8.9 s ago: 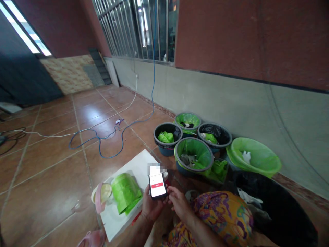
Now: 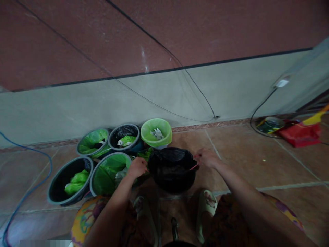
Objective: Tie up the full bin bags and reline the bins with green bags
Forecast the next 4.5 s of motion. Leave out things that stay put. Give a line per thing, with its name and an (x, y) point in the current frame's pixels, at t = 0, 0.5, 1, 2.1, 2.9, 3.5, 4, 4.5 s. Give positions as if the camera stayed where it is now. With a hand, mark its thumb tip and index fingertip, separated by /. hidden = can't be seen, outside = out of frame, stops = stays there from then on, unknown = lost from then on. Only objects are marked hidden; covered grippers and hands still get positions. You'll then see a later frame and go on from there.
black bin bag with red drawstring: (173, 167) (173, 168) (172, 173) (179, 172) (177, 175) (175, 174) stops
left hand: (147, 163)/(148, 168) (161, 153)/(163, 153) (170, 144)/(173, 145) (176, 164)/(180, 165) (179, 167)/(183, 168) (174, 160)/(175, 167) (172, 164)/(175, 163) (170, 163)/(176, 160)
right hand: (196, 158)/(197, 162) (181, 151)/(181, 155) (169, 156)/(168, 158) (184, 139)/(185, 142) (170, 151)/(171, 153) (177, 163)/(177, 166) (182, 172)/(183, 174) (173, 166)/(170, 167)

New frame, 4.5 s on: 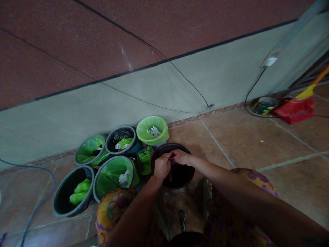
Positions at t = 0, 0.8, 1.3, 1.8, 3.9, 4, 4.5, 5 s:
left hand: (168, 159)/(174, 155) (162, 154)/(164, 157) (163, 156)/(163, 159) (169, 154)/(168, 157) (169, 158)/(173, 157) (169, 158)/(173, 156) (170, 158)/(172, 158) (169, 160)/(170, 159)
right hand: (172, 162)/(169, 163) (183, 157)/(183, 157) (187, 160)/(186, 157) unknown

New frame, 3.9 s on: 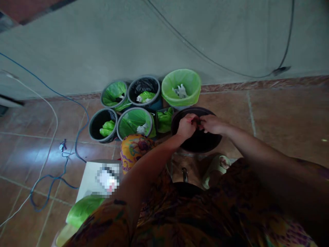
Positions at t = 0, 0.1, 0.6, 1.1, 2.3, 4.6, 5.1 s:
black bin bag with red drawstring: (198, 134) (198, 133) (198, 133) (196, 133) (196, 132) stops
left hand: (193, 121)/(199, 121) (194, 121)/(199, 120) (195, 121)/(198, 122) (194, 122)/(196, 122) (186, 124)/(191, 126) unknown
right hand: (199, 124)/(196, 127) (198, 123)/(195, 127) (197, 122)/(196, 124) (196, 123)/(197, 125) (207, 123)/(202, 123) (205, 118)/(201, 116) (201, 123)/(196, 118)

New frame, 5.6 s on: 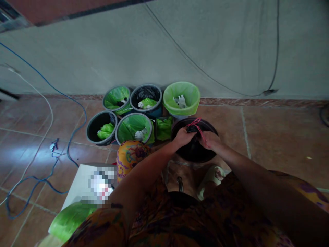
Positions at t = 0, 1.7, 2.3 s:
black bin bag with red drawstring: (194, 139) (194, 142) (255, 128)
left hand: (195, 132)/(194, 132) (192, 130)/(196, 129) (272, 109)/(293, 103)
right hand: (197, 141)/(200, 138) (197, 126)/(191, 124) (264, 110)/(253, 108)

